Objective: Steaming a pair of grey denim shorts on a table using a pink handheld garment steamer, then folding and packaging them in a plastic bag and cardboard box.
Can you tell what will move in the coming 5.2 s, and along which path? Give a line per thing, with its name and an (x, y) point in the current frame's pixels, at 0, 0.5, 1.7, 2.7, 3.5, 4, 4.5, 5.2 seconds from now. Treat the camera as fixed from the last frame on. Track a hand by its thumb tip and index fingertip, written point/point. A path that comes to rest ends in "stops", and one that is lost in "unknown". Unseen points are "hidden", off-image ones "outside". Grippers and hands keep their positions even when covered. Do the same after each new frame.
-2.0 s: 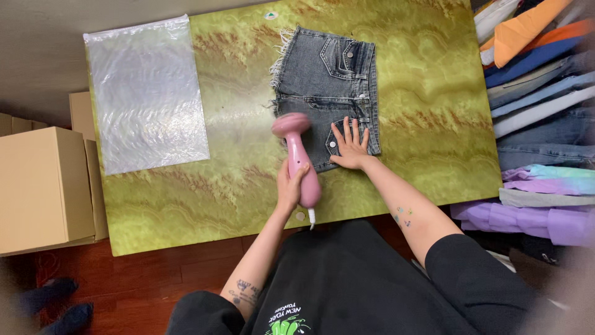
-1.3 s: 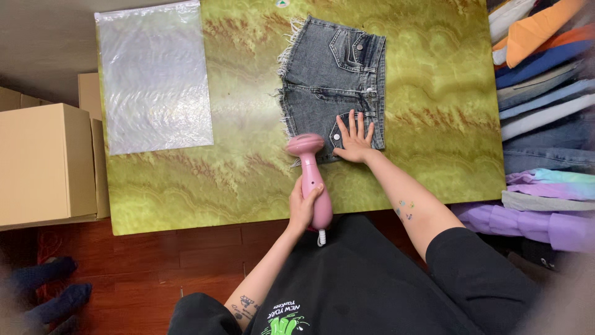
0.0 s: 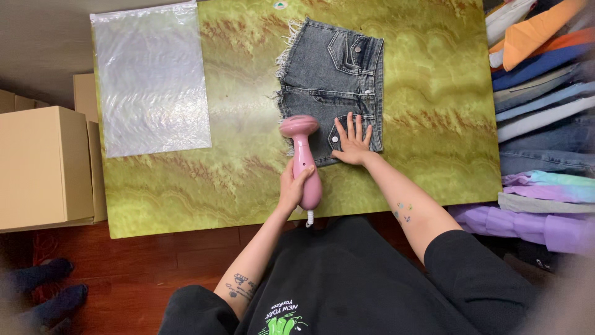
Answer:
pink handheld garment steamer: (303, 158) (300, 151) (290, 145) (302, 164) (347, 157) (345, 164) (346, 177) (344, 177)
grey denim shorts: (331, 93) (331, 93) (328, 106) (320, 101) (310, 94) (299, 95) (294, 103) (289, 117)
left hand: (313, 167)/(306, 162) (309, 159)/(302, 153) (299, 155)/(292, 149) (314, 177)/(299, 157) (301, 155)/(299, 134) (303, 159)/(306, 141) (287, 174)/(296, 160) (309, 154)/(296, 129)
right hand: (332, 154)/(335, 119) (331, 155)/(335, 120) (346, 158)/(334, 132) (320, 142)/(309, 146) (338, 156)/(356, 131) (334, 162)/(351, 139) (337, 176)/(351, 153) (337, 177)/(351, 154)

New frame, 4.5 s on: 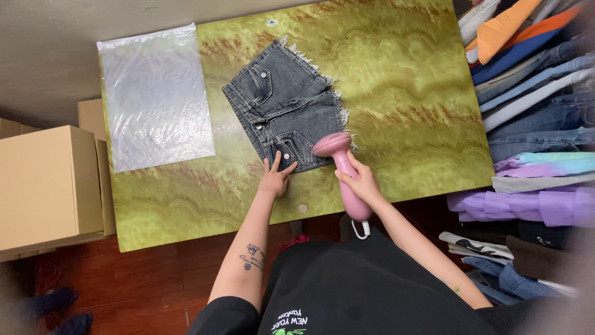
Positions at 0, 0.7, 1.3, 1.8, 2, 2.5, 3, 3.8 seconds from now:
pink handheld garment steamer: (345, 172) (343, 171) (338, 167) (336, 177) (333, 181) (336, 185) (343, 189) (347, 181)
grey denim shorts: (290, 109) (288, 122) stops
left hand: (289, 178)/(296, 164) (308, 156)/(294, 133) (305, 156)/(293, 133) (302, 168)/(292, 145) (299, 174)/(290, 150) (299, 178)/(291, 153) (303, 182)/(293, 160) (311, 183)/(305, 162)
right hand: (336, 171)/(347, 149) (336, 171)/(347, 149) (331, 169)/(343, 148) (328, 177)/(339, 155) (326, 184)/(338, 161) (328, 189)/(338, 166) (335, 192)/(343, 174) (340, 181)/(350, 161)

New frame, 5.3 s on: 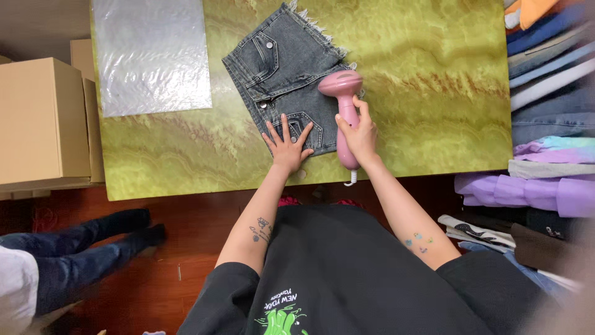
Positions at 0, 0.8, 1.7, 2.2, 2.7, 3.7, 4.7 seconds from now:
pink handheld garment steamer: (347, 115) (364, 132) (349, 138) (348, 123) (346, 100) (361, 149) (351, 104)
left hand: (313, 152)/(312, 124) (308, 137)/(308, 110) (305, 132)/(307, 106) (304, 133)/(309, 108) (305, 133)/(309, 109) (317, 125)/(299, 91) (316, 134)/(310, 101)
right hand: (339, 115)/(352, 97) (356, 133)/(369, 112) (341, 137)/(355, 118) (340, 122)/(354, 103) (339, 97)/(352, 79) (353, 151)/(365, 132) (343, 103)/(358, 84)

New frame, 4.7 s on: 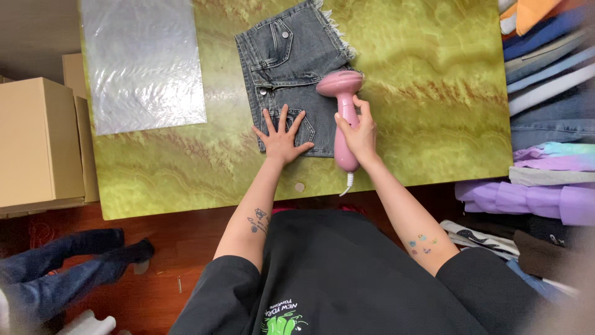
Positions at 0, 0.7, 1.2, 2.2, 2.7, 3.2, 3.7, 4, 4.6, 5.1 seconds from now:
pink handheld garment steamer: (346, 116) (320, 132) (305, 135) (325, 136) (347, 153) (345, 160) (344, 136) (354, 117) (402, 113) (449, 103)
grey denim shorts: (299, 84) (299, 84) (299, 84) (299, 84) (299, 84) (299, 84) (299, 84) (299, 84) (304, 87) (323, 110)
left hand: (312, 145)/(304, 113) (309, 150)/(268, 111) (302, 152)/(267, 116) (302, 150)/(285, 116) (307, 146)/(312, 126) (306, 136)/(309, 111) (305, 151)/(310, 126) (304, 155)/(310, 130) (306, 149)/(321, 133) (267, 115)/(271, 110)
right hand: (338, 115)/(352, 96) (311, 130)/(324, 111) (296, 135)/(308, 116) (317, 133)/(333, 115) (337, 150)/(354, 132) (337, 161)/(353, 143) (337, 134)/(353, 116) (347, 114)/(363, 97) (397, 109)/(420, 92) (443, 101)/(469, 91)

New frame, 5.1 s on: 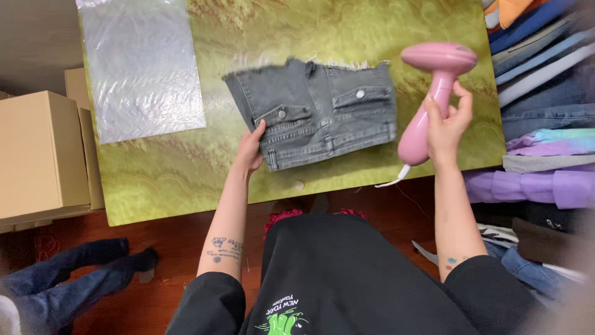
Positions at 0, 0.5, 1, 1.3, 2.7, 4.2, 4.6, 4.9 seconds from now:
pink handheld garment steamer: (435, 99) (349, 134) (307, 116) (304, 102) (318, 121) (343, 108) (320, 120) (288, 138)
grey denim shorts: (316, 112) (294, 124) (280, 117) stops
left hand: (263, 119)/(267, 115) (315, 158)/(279, 123) (311, 162)/(281, 126) (314, 161)/(282, 124) (303, 157)/(272, 121) (303, 158)/(277, 116) (303, 149)/(275, 108) (280, 159)/(244, 124)
right hand: (429, 97)/(453, 86) (343, 130)/(357, 110) (299, 119)/(311, 102) (295, 101)/(308, 83) (310, 117)/(325, 99) (336, 101)/(352, 87) (311, 118)/(327, 97) (280, 140)/(292, 119)

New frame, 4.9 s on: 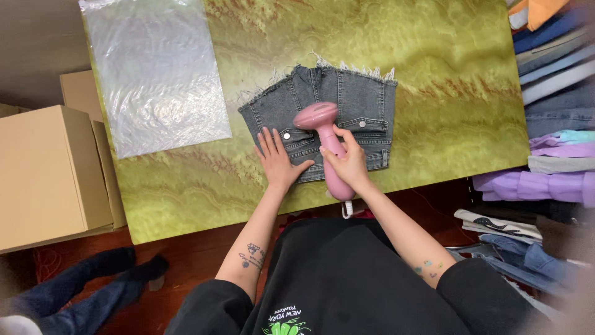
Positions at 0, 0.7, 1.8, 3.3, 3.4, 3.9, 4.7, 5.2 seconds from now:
pink handheld garment steamer: (330, 147) (313, 115) (289, 155) (309, 130) (328, 127) (360, 129) (364, 129) (387, 156)
grey denim shorts: (321, 121) (321, 121) (321, 121) (321, 121) (321, 121) (305, 86) (306, 94) (306, 94)
left hand: (312, 165)/(275, 130) (303, 160)/(268, 132) (289, 171)/(245, 138) (288, 167)/(255, 132) (288, 167)/(287, 128) (321, 144)/(305, 108) (336, 149)/(316, 98) (335, 150)/(316, 98)
right hand: (322, 149)/(332, 127) (305, 114)/(315, 93) (282, 161)/(285, 137) (300, 130)/(310, 106) (319, 129)/(331, 106) (353, 125)/(369, 106) (354, 132)/(365, 109) (379, 158)/(388, 133)

